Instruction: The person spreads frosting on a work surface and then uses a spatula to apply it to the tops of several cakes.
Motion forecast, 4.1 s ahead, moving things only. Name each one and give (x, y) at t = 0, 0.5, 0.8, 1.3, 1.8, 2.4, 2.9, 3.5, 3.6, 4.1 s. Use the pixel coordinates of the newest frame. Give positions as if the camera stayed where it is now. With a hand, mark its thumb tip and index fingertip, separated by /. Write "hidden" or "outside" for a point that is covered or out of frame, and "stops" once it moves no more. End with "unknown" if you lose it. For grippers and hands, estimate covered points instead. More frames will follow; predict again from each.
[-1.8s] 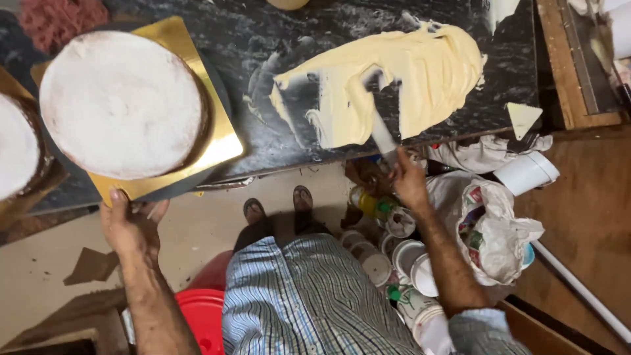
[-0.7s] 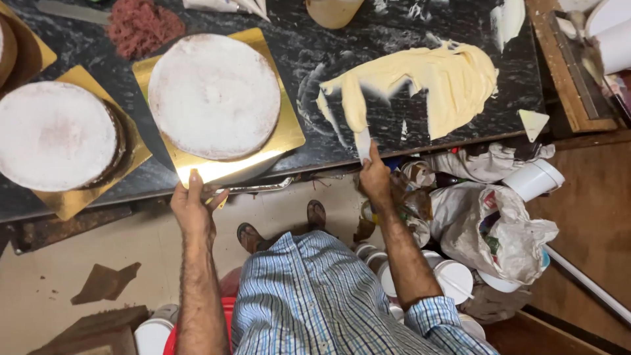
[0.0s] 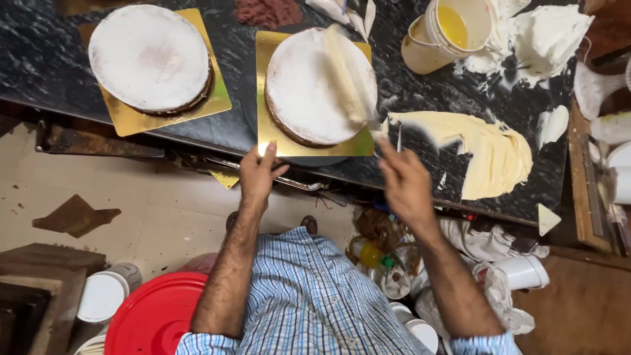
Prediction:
blue-handled icing spatula: (365, 110) (351, 116) (347, 133) (367, 119) (383, 130) (358, 144) (343, 141) (360, 120) (385, 117) (376, 120)
black round cake turntable: (311, 106) (304, 107) (311, 109) (309, 108) (314, 106) (315, 108) (314, 105) (315, 104) (313, 104) (329, 108)
left hand: (272, 144)/(277, 150) (289, 158)/(275, 150) (321, 196)/(301, 170) (302, 185)/(289, 159) (295, 179)/(275, 150) (313, 188)/(289, 161) (308, 187)/(290, 154) (304, 187)/(302, 163) (274, 168)/(273, 151) (235, 92)/(244, 94)
right hand: (383, 164)/(384, 138) (381, 163)/(372, 138) (381, 175)/(370, 150) (393, 172)/(382, 147) (392, 179)/(386, 154) (371, 199)/(368, 173) (370, 191)/(363, 167) (383, 173)/(374, 145) (392, 166)/(384, 138) (392, 170)/(388, 149)

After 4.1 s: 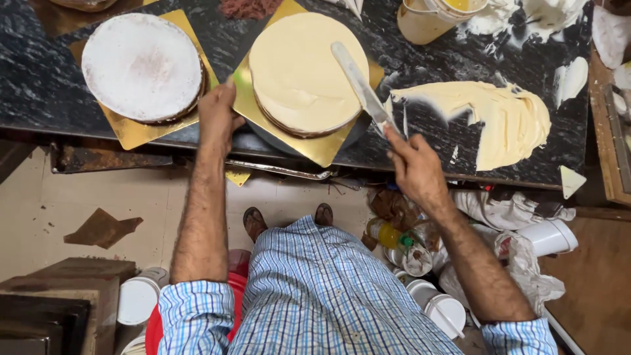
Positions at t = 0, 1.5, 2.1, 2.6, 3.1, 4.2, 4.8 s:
blue-handled icing spatula: (371, 102) (440, 141) (429, 113) (405, 117) (442, 155) (447, 152) (451, 160)
round cake on gold board: (309, 75) (302, 107) (35, 144) (32, 99) stops
round cake on gold board: (142, 68) (142, 68) (142, 68) (142, 68) (186, 30) (433, 47) (451, 37)
left hand: (225, 85)/(235, 86) (257, 163)/(260, 152) (26, 225)/(27, 206) (93, 189)/(128, 191) (178, 156)/(175, 152) (251, 131)/(256, 134) (264, 134)/(268, 151)
right hand: (390, 153)/(385, 130) (434, 159)/(434, 145) (406, 133)/(417, 124) (376, 128)/(398, 119) (426, 166)/(439, 163) (444, 182)/(449, 164) (445, 191)/(448, 169)

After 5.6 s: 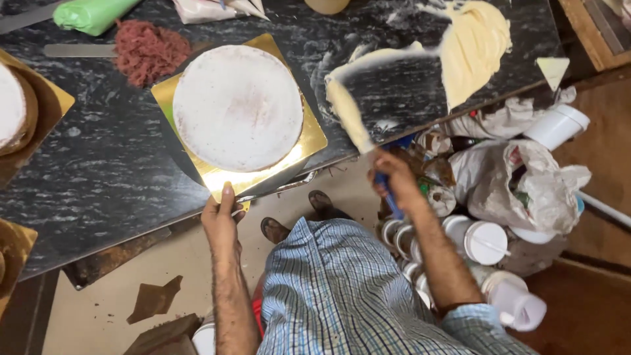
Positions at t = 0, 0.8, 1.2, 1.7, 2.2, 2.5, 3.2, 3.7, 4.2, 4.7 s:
blue-handled icing spatula: (363, 144) (419, 106) (385, 146) (296, 126) (318, 113) (313, 102) (300, 127) (355, 91) (470, 129) (325, 121)
round cake on gold board: (238, 108) (225, 115) (252, 103) (256, 104) (262, 104) (248, 98) (246, 99) (256, 102) (241, 111) (242, 102)
black round cake turntable: (238, 124) (238, 124) (238, 124) (238, 124) (258, 126) (248, 124) (249, 118) (262, 115) (257, 123) (248, 124)
left hand: (226, 188)/(233, 193) (214, 191)/(222, 195) (244, 180)/(251, 185) (239, 179)/(224, 176) (297, 190)/(282, 184) (252, 195)/(224, 178) (290, 198)/(268, 173) (296, 196)/(284, 175) (261, 199)/(242, 162) (262, 195)/(235, 176)
right hand: (379, 158)/(373, 143) (433, 126)/(432, 110) (399, 165)/(392, 150) (344, 147)/(320, 134) (359, 150)/(336, 131) (363, 142)/(337, 123) (353, 156)/(331, 138) (384, 138)/(366, 111) (471, 166)/(474, 148) (371, 158)/(361, 137)

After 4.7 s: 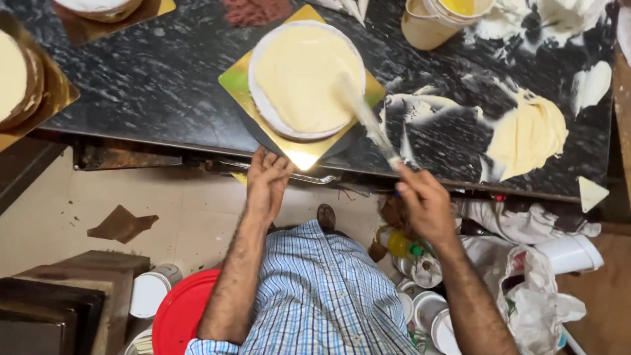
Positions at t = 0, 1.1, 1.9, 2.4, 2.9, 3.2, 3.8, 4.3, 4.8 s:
blue-handled icing spatula: (375, 130) (368, 114) (340, 129) (339, 131) (342, 127) (347, 126) (376, 115) (361, 133) (345, 133)
round cake on gold board: (307, 80) (310, 74) (318, 68) (308, 69) (303, 72) (305, 71) (318, 87) (315, 78) (310, 75)
black round cake turntable: (302, 101) (307, 98) (316, 95) (309, 94) (303, 96) (302, 94) (310, 104) (311, 103) (308, 99)
left hand: (282, 170)/(265, 142) (301, 179)/(295, 147) (318, 189)/(319, 161) (313, 185)/(307, 152) (302, 189)/(288, 156) (305, 195)/(298, 154) (214, 106)/(225, 104) (314, 185)/(313, 179) (331, 203)/(328, 170)
right hand: (399, 185)/(401, 160) (394, 159)/(382, 133) (360, 183)/(359, 157) (357, 174)/(354, 152) (365, 169)/(358, 147) (363, 175)/(360, 149) (390, 181)/(388, 141) (377, 182)/(377, 157) (363, 184)/(361, 155)

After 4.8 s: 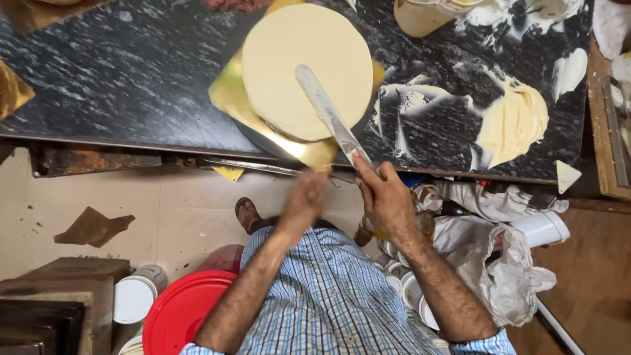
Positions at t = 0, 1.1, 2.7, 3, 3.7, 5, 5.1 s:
blue-handled icing spatula: (338, 130) (475, 130) hidden hidden (416, 208) (462, 161) (437, 154)
round cake on gold board: (307, 72) (327, 84) (143, 106) stops
round cake on gold board: (49, 5) (49, 5) (49, 5) outside outside (445, 57) (447, 52)
black round cake turntable: (299, 95) (311, 85) stops
left hand: (324, 202)/(319, 168) (231, 96)/(239, 111) (116, 164)/(87, 156) (78, 72)/(24, 66) (8, 57)/outside (223, 137)/(218, 118) (228, 136)/(220, 114)
right hand: (358, 182)/(356, 153) (465, 144)/(463, 138) unknown

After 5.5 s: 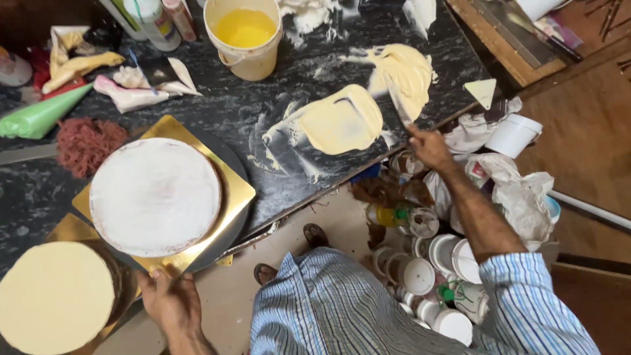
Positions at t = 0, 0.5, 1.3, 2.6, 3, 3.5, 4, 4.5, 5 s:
blue-handled icing spatula: (404, 116) (371, 151) (367, 143) (335, 160) (409, 125) (336, 173) (237, 153) (235, 185) (244, 167)
round cake on gold board: (156, 197) (149, 197) (159, 200) (158, 186) (156, 183) (150, 182) (177, 180) (174, 180) (168, 178)
black round cake turntable: (173, 199) (173, 199) (173, 199) (173, 199) (173, 199) (173, 199) (173, 199) (159, 213) (154, 211)
left hand: (157, 268)/(144, 253) (151, 266)/(141, 252) (155, 267)/(148, 254) (158, 254)/(146, 244) (157, 255)/(154, 249) (151, 252)/(156, 242) (170, 244)/(182, 242) (219, 240)/(212, 235) (224, 253)/(200, 239)
right hand: (404, 142)/(401, 127) (377, 178)/(367, 161) (391, 169)/(381, 149) (348, 182)/(344, 167) (415, 141)/(415, 125) (352, 179)/(348, 160) (285, 194)/(264, 169) (290, 198)/(260, 189) (288, 201)/(264, 184)

